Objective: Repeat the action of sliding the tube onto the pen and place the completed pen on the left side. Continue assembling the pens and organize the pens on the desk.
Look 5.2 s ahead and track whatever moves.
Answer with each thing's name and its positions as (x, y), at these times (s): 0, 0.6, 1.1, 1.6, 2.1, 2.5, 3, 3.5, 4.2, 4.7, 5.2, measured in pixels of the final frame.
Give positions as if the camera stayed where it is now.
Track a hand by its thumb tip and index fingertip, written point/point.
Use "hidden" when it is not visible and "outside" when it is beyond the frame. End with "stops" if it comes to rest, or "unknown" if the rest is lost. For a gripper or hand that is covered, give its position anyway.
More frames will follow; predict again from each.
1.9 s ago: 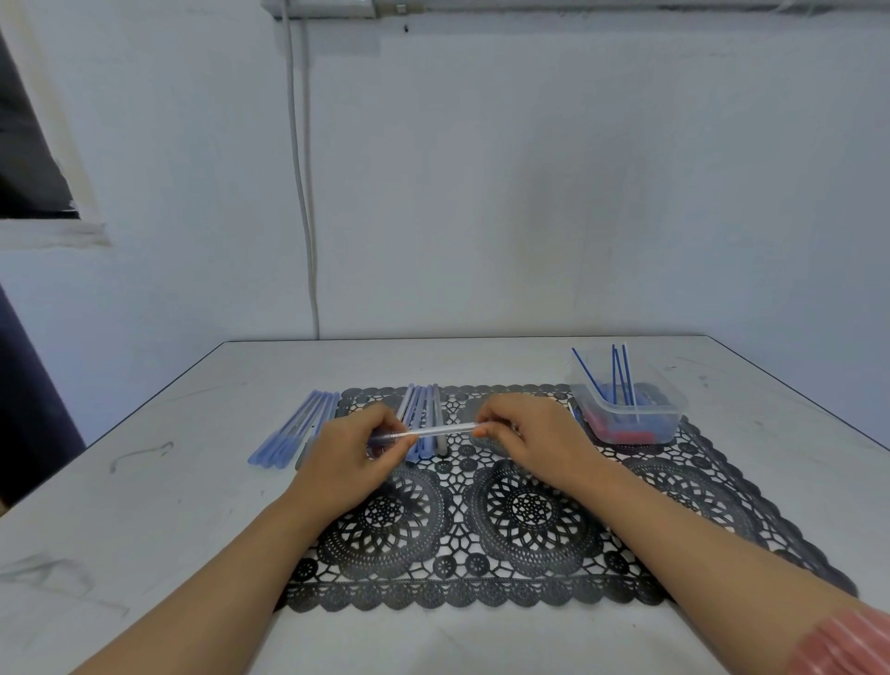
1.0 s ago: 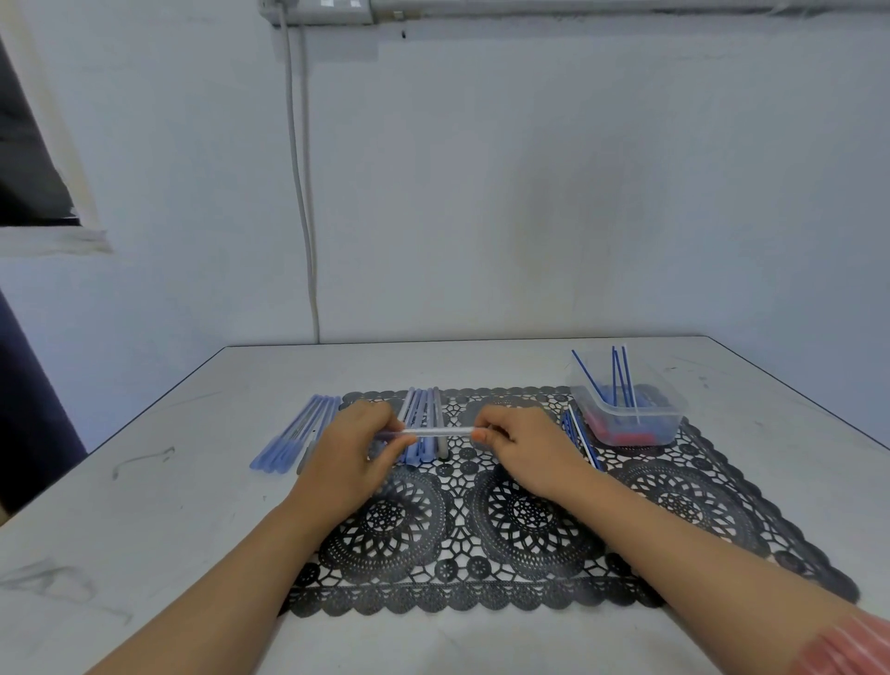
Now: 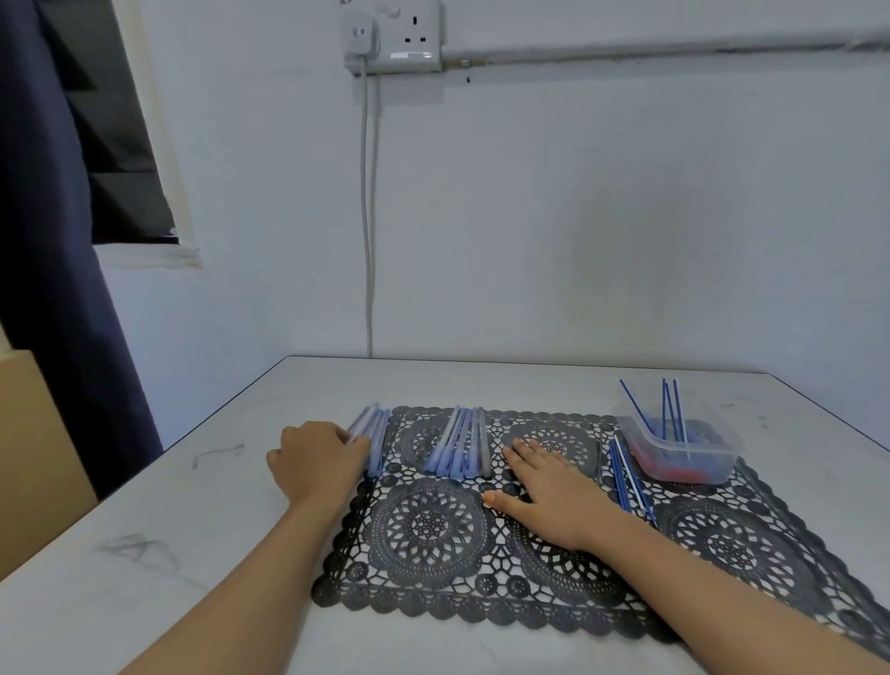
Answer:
translucent grey pen: (484, 443) (484, 443) (484, 443) (484, 443) (512, 461) (529, 426) (506, 440) (482, 430) (475, 451) (470, 455) (467, 449)
small grey pen tip cone: hidden hidden hidden hidden (487, 439) (512, 382) (570, 416) hidden hidden hidden hidden
left hand: (356, 437)/(354, 448) (357, 438)/(358, 434) (379, 430)/(378, 413) (409, 446)/(403, 419) (410, 447)/(404, 421) (437, 434)/(443, 420) (487, 478)/(487, 445) (445, 439)/(460, 422) (466, 445)/(465, 449) (460, 447)/(446, 470) (456, 445)/(443, 471)
right hand: (489, 494)/(500, 437) (485, 494)/(501, 437) (485, 489)/(495, 438) (481, 485)/(473, 448) (513, 471)/(529, 483) (529, 437)/(537, 376) (492, 451)/(509, 436) (521, 435)/(520, 423) (513, 463)/(513, 455) (512, 465)/(511, 457) (509, 446)/(508, 440)

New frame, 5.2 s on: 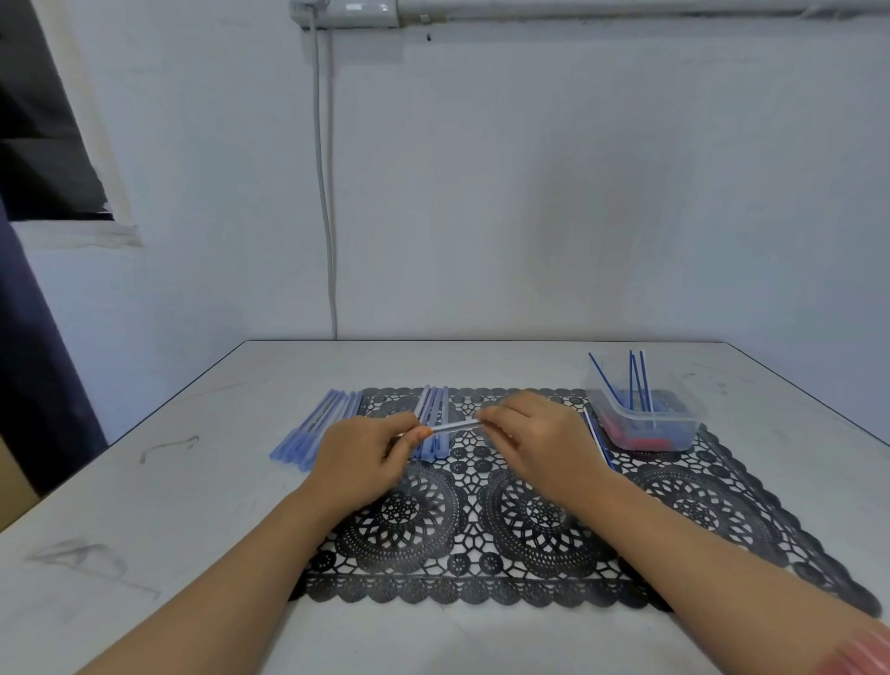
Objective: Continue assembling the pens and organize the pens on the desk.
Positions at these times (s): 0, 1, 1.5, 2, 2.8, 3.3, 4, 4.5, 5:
left hand: (425, 425)/(412, 452) (424, 425)/(416, 446) (429, 424)/(428, 442) (429, 422)/(429, 432) (430, 421)/(431, 436) (430, 419)/(426, 436) (419, 415)/(414, 440) (417, 414)/(415, 432) (418, 415)/(418, 430)
right hand: (480, 423)/(479, 417) (480, 427)/(472, 413) (503, 432)/(476, 404) (498, 426)/(476, 413) (501, 423)/(474, 407) (505, 419)/(467, 409) (538, 411)/(507, 346) (507, 407)/(499, 404) (505, 432)/(492, 431)

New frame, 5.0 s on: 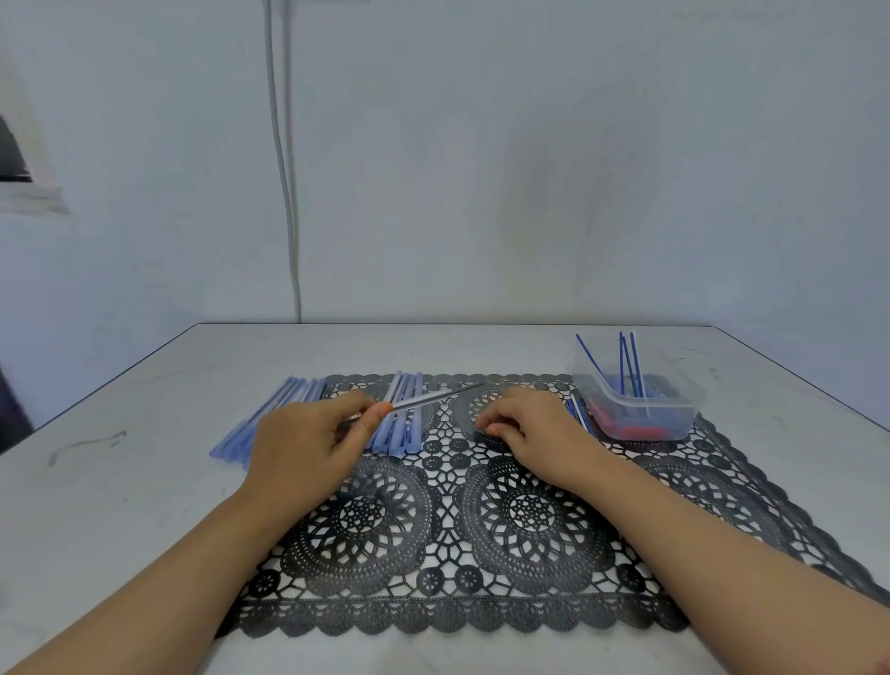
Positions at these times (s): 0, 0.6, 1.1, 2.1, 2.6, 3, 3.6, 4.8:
black ink refill: (442, 394) (445, 397) (447, 399) (474, 398) (541, 417) (545, 444) (565, 440) (557, 423)
blue ink refill: (595, 365) (595, 365) (595, 365) (595, 365) hidden hidden hidden (604, 348)
left hand: (383, 403)/(385, 421) (387, 405)/(383, 424) (385, 408)/(383, 428) (387, 409)/(387, 427) (387, 411)/(385, 432) (389, 414)/(387, 434) (390, 415)/(385, 440) (395, 415)/(384, 441)
right hand: (485, 422)/(472, 421) (517, 396)/(487, 372) (496, 402)/(461, 371) (525, 420)/(482, 403) (541, 388)/(528, 400) (551, 403)/(531, 416) (557, 406)/(547, 417) (595, 355)/(608, 383)

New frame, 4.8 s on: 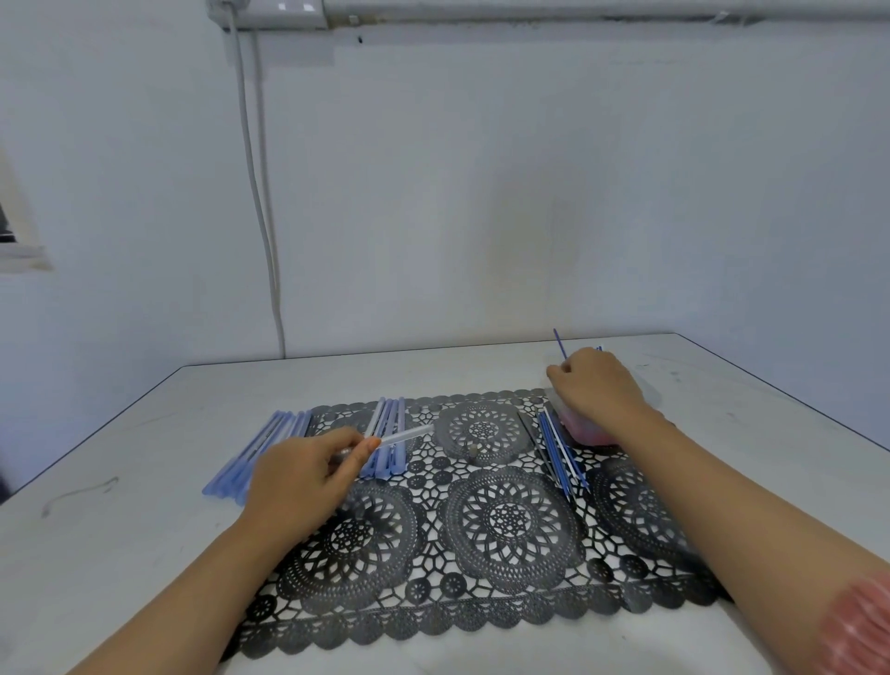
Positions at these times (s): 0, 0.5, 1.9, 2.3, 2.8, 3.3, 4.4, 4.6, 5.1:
blue ink refill: (567, 362) (520, 335) hidden (455, 420) (466, 407) (465, 407) (409, 431) (390, 437) (397, 445)
left hand: (376, 438)/(368, 465) (367, 438)/(367, 457) (366, 437)/(367, 457) (376, 440)/(374, 460) (372, 437)/(373, 456) (368, 437)/(373, 456) (377, 440)/(374, 457) (375, 437)/(373, 458) (381, 442)/(386, 456)
right hand: (560, 369)/(574, 393) (517, 350)/(510, 334) (455, 416)/(425, 406) (442, 418)/(441, 413) (436, 417)/(476, 408) (436, 416)/(473, 408) (465, 429)/(431, 414) (462, 432)/(418, 421) (456, 438)/(411, 425)

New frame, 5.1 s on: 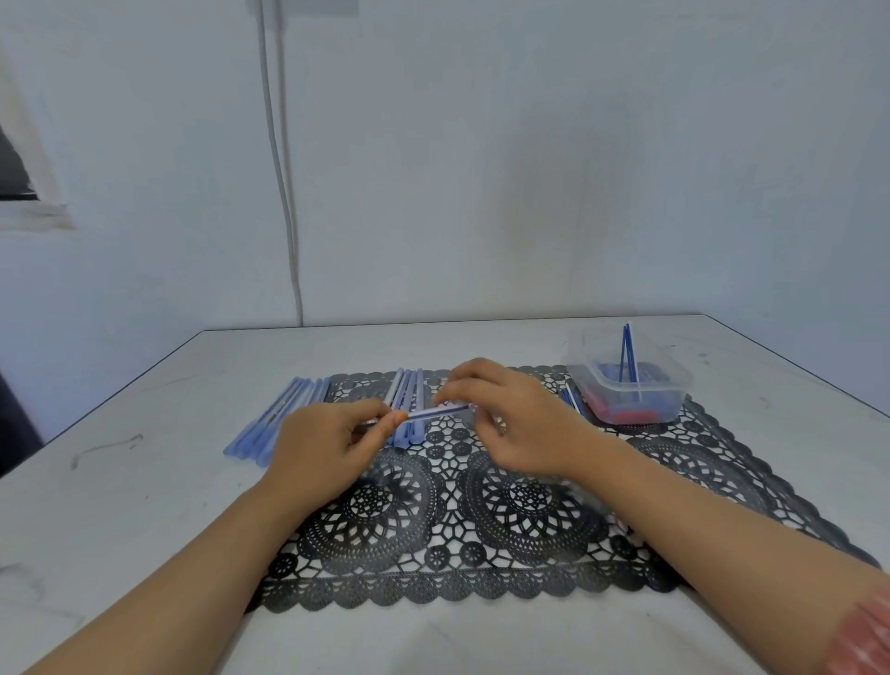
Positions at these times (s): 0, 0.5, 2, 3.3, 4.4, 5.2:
translucent grey pen: (409, 415) (407, 414) (409, 409) (411, 406) (415, 413) (331, 385)
small grey pen tip cone: hidden hidden (468, 393) (464, 394) hidden (367, 361)
blue ink refill: (420, 413) (418, 413) (418, 406) (417, 405) (420, 413) (332, 384)
left hand: (404, 409)/(407, 425) (402, 406)/(406, 422) (401, 414)/(408, 413) (400, 411)/(394, 413) (413, 417)/(403, 409) (333, 384)/(332, 380)
right hand: (478, 410)/(433, 395) (493, 415)/(481, 403) (463, 377)/(451, 372) (458, 384)/(457, 392) (462, 389)/(488, 427) (440, 445)/(449, 395)

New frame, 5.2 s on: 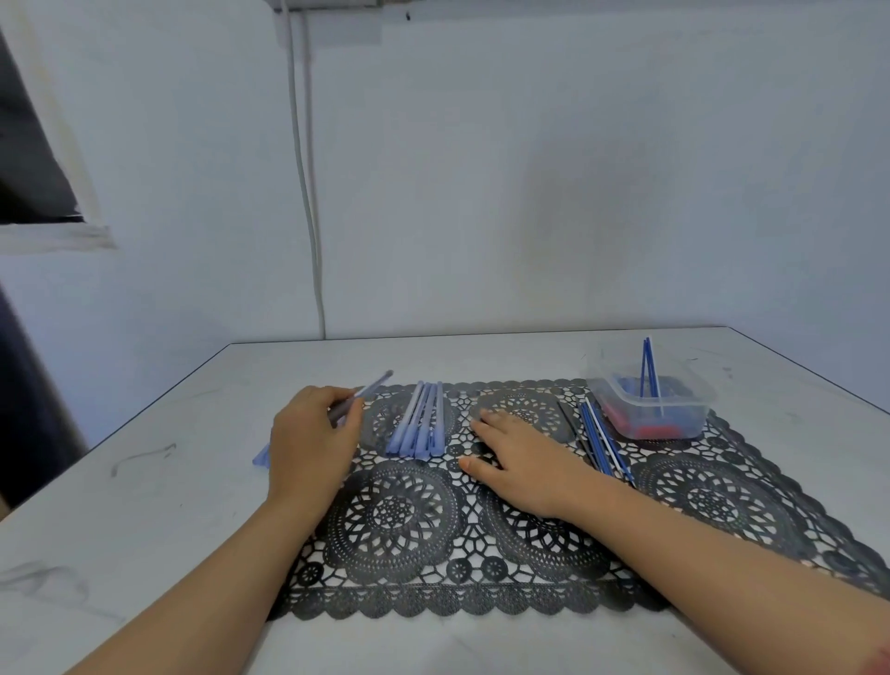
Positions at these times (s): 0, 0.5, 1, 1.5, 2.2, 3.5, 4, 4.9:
translucent grey pen: (353, 398) (357, 424) hidden hidden hidden hidden hidden hidden
small grey pen tip cone: (388, 374) (385, 402) hidden hidden hidden hidden hidden hidden
blue ink refill: (355, 397) (358, 423) hidden hidden hidden hidden hidden hidden
translucent blue pen: (439, 419) (439, 419) (439, 419) (439, 419) (497, 429) (448, 401) (438, 419) (437, 423)
left hand: (355, 397)/(355, 393) (348, 420)/(356, 404) (351, 419)/(352, 435) (378, 425)/(365, 397) (379, 426)/(365, 400) (415, 412)/(422, 402) (430, 417)/(403, 442) (425, 423)/(391, 454)
right hand: (459, 458)/(468, 408) (456, 457)/(464, 411) (455, 457)/(463, 410) (436, 470)/(421, 425) (479, 441)/(468, 412) (474, 396)/(468, 381) (488, 432)/(485, 414) (483, 412)/(474, 407)

